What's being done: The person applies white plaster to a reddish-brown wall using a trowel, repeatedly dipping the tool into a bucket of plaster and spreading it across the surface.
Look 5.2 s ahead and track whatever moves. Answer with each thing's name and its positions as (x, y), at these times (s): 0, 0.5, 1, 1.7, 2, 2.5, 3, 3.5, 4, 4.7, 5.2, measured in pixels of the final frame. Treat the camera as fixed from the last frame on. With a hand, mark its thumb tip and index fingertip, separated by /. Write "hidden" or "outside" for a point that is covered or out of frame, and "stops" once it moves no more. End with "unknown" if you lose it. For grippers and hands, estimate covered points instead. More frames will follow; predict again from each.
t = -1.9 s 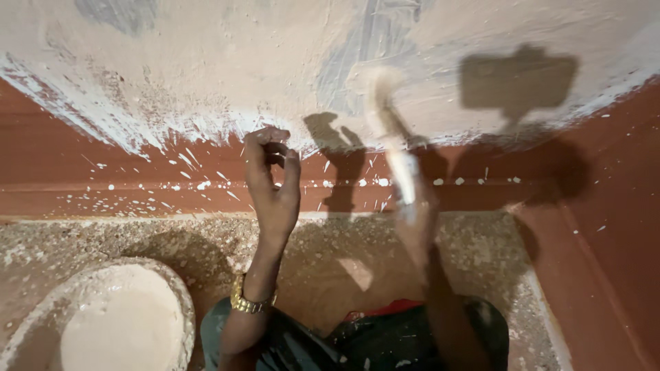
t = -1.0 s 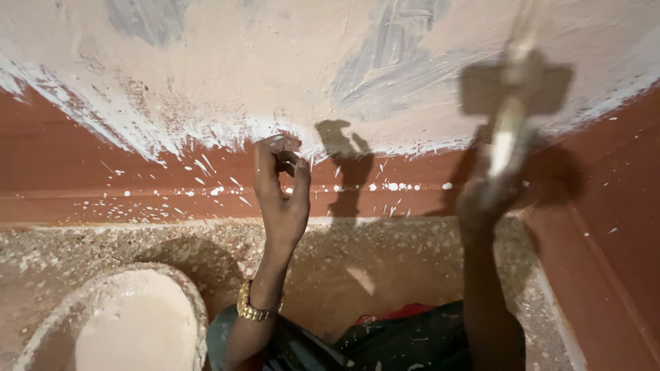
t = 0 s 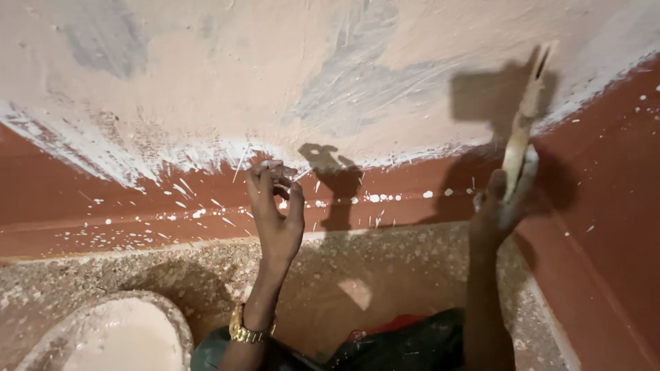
plaster-coated flat paintbrush: (522, 126) (352, 173) (537, 149) (491, 149) (558, 166) (338, 186) (514, 197) (368, 197) (494, 178) (391, 202) (493, 191)
left hand: (294, 185)/(284, 165) (292, 181)/(281, 160) (306, 189)/(295, 167) (290, 185)/(277, 164) (290, 184)/(273, 160) (282, 189)/(255, 155) (317, 194)/(288, 151) (290, 198)/(266, 151) (335, 201)/(329, 155) (321, 201)/(302, 154) (344, 214)/(327, 167)
right hand: (495, 171)/(527, 153) (374, 216)/(376, 190) (516, 191)/(541, 174) (497, 189)/(513, 173) (539, 191)/(559, 179) (361, 233)/(368, 207) (497, 227)/(511, 218) (388, 237)/(393, 212) (483, 215)/(500, 201) (419, 237)/(421, 216) (473, 239)/(491, 215)

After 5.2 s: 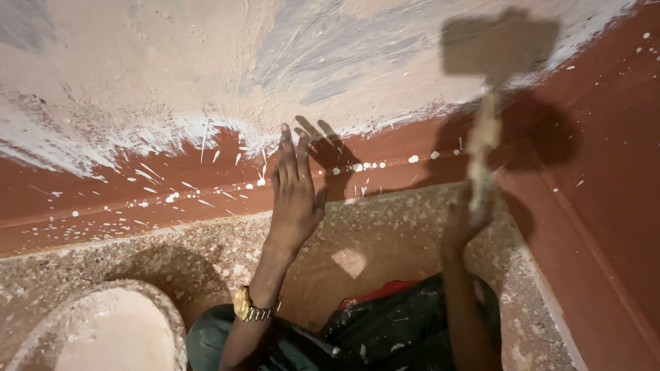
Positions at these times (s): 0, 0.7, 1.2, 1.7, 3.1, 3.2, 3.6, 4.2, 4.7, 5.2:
plaster-coated flat paintbrush: (481, 150) (476, 157) (358, 182) (504, 152) (447, 142) (444, 141) (442, 94) (313, 140) (451, 95) (372, 139)
left hand: (324, 188)/(301, 139) (317, 178)/(288, 130) (309, 177)/(278, 128) (317, 180)/(289, 133) (386, 180)/(368, 123) (383, 166)/(353, 109) (318, 166)/(258, 124) (252, 174)/(216, 157) (275, 178)/(253, 139) (270, 160)/(226, 132)
right hand: (460, 202)/(479, 176) (458, 193)/(475, 173) (389, 226)/(385, 200) (478, 196)/(503, 173) (452, 187)/(450, 165) (453, 183)/(446, 162) (437, 144)/(453, 118) (340, 182)/(338, 158) (454, 152)/(464, 127) (390, 194)/(395, 162)

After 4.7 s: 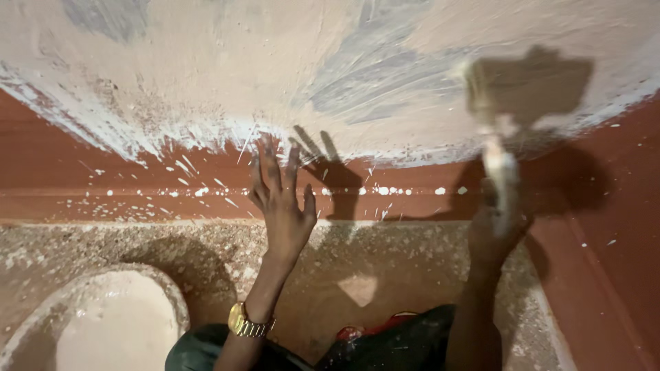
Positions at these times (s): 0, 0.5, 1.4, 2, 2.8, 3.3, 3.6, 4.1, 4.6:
plaster-coated flat paintbrush: (491, 135) (404, 165) (474, 156) (437, 145) (370, 156) (509, 135) (361, 153) (486, 130) (397, 152)
left hand: (304, 188)/(293, 149) (306, 170)/(270, 138) (325, 188)/(297, 142) (300, 184)/(275, 144) (303, 183)/(271, 142) (332, 190)/(304, 148) (311, 186)/(281, 145) (326, 191)/(301, 149) (324, 193)/(303, 157)
right hand: (487, 191)/(500, 168) (414, 222)/(424, 191) (470, 216)/(488, 190) (436, 193)/(451, 167) (384, 196)/(391, 174) (467, 186)/(497, 168) (385, 201)/(389, 173) (466, 184)/(482, 167) (410, 193)/(415, 171)

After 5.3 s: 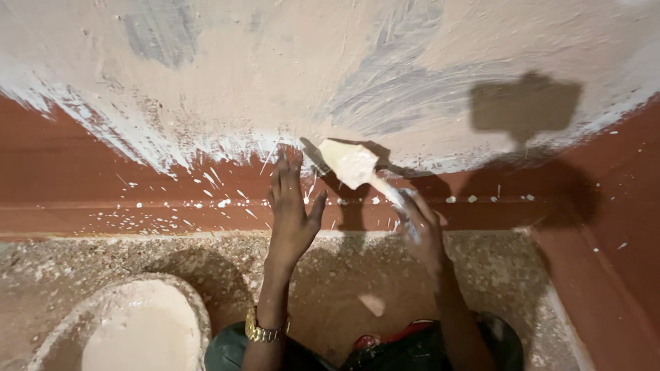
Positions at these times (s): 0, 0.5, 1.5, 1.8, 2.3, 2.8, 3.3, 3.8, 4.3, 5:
plaster-coated flat paintbrush: (369, 176) (463, 145) (399, 158) (407, 160) (404, 160) (535, 152) (375, 170) (522, 144) (393, 163) (540, 155)
left hand: (325, 193)/(298, 154) (329, 193)/(310, 149) (312, 186)/(296, 151) (307, 187)/(296, 153) (315, 188)/(309, 159) (316, 187)/(310, 160) (308, 187)/(296, 155) (314, 184)/(303, 157) (322, 186)/(280, 150) (340, 196)/(295, 149)
right hand: (406, 213)/(404, 190) (454, 190)/(472, 175) (413, 204)/(418, 180) (422, 199)/(429, 176) (412, 204)/(413, 185) (499, 185)/(518, 172) (390, 211)/(394, 192) (512, 187)/(531, 170) (411, 204)/(414, 182) (541, 190)/(545, 173)

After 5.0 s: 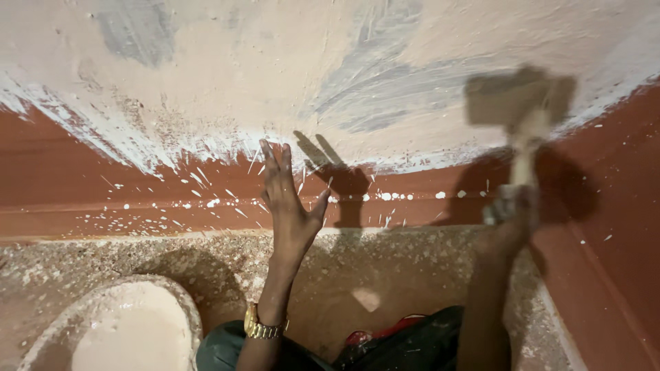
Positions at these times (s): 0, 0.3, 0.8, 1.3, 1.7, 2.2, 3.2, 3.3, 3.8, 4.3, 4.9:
plaster-coated flat paintbrush: (526, 149) (373, 161) (565, 139) (357, 171) (546, 145) (364, 165) (326, 176) (333, 178) (533, 113) (419, 151) (360, 175)
left hand: (329, 194)/(281, 148) (289, 197)/(275, 152) (319, 194)/(298, 155) (287, 193)/(275, 148) (309, 191)/(295, 152) (306, 187)/(284, 151) (279, 180)/(250, 148) (274, 187)/(246, 150) (306, 191)/(273, 146) (306, 197)/(269, 144) (309, 198)/(261, 141)
right hand: (527, 184)/(531, 168) (396, 203)/(397, 184) (575, 197)/(581, 174) (381, 210)/(385, 188) (532, 189)/(541, 175) (393, 206)/(392, 187) (352, 214)/(355, 192) (361, 218)/(362, 200) (531, 156)/(538, 143) (444, 179)/(445, 157) (386, 205)/(386, 184)

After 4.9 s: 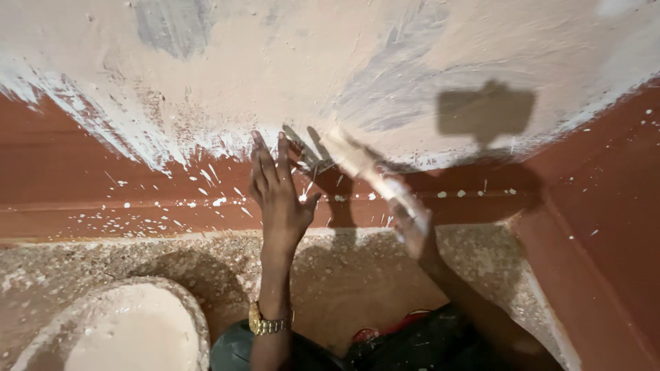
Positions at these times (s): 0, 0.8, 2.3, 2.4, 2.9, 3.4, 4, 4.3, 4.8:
plaster-coated flat paintbrush: (369, 173) (354, 175) (454, 93) (482, 81) (346, 163) (509, 117) (422, 134) (516, 124) (469, 127)
left hand: (322, 195)/(280, 137) (304, 203)/(272, 144) (302, 194)/(265, 140) (303, 195)/(265, 141) (305, 193)/(277, 148) (326, 189)/(315, 148) (315, 181)/(311, 154) (319, 183)/(314, 153) (316, 184)/(313, 162)
right hand: (396, 202)/(394, 183) (369, 207)/(370, 186) (465, 150)/(471, 132) (473, 148)/(484, 129) (375, 195)/(372, 175) (489, 168)/(503, 154) (432, 180)/(442, 160) (509, 166)/(519, 152) (469, 170)/(475, 154)

